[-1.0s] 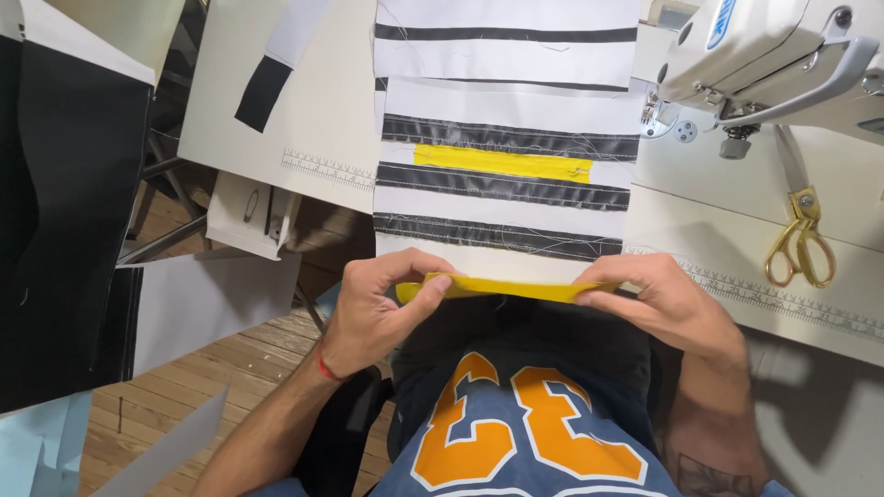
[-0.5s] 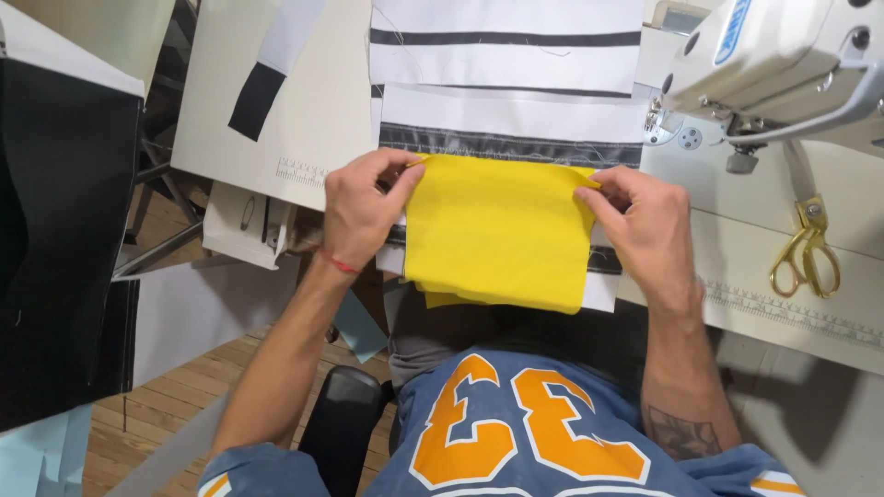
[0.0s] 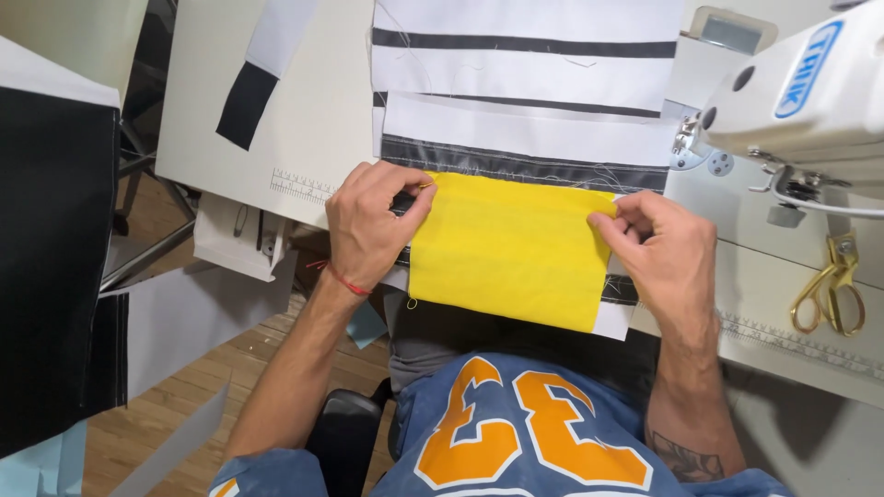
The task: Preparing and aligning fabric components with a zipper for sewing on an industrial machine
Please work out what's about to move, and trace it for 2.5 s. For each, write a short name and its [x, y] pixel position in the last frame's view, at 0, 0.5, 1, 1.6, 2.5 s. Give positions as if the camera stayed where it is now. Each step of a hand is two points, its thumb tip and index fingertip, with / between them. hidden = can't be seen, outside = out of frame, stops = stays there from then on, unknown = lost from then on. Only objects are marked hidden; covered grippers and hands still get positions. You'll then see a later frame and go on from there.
yellow fabric piece: [510, 250] [522, 310] [525, 440] [551, 369] [504, 183]
left hand: [432, 185]/[429, 183] [418, 306]/[425, 298] [390, 462]/[394, 480] [388, 356]/[388, 344] [415, 263]/[395, 289]
right hand: [599, 215]/[609, 215] [622, 340]/[611, 320] [745, 475]/[773, 482] [710, 393]/[792, 419] [559, 260]/[554, 258]

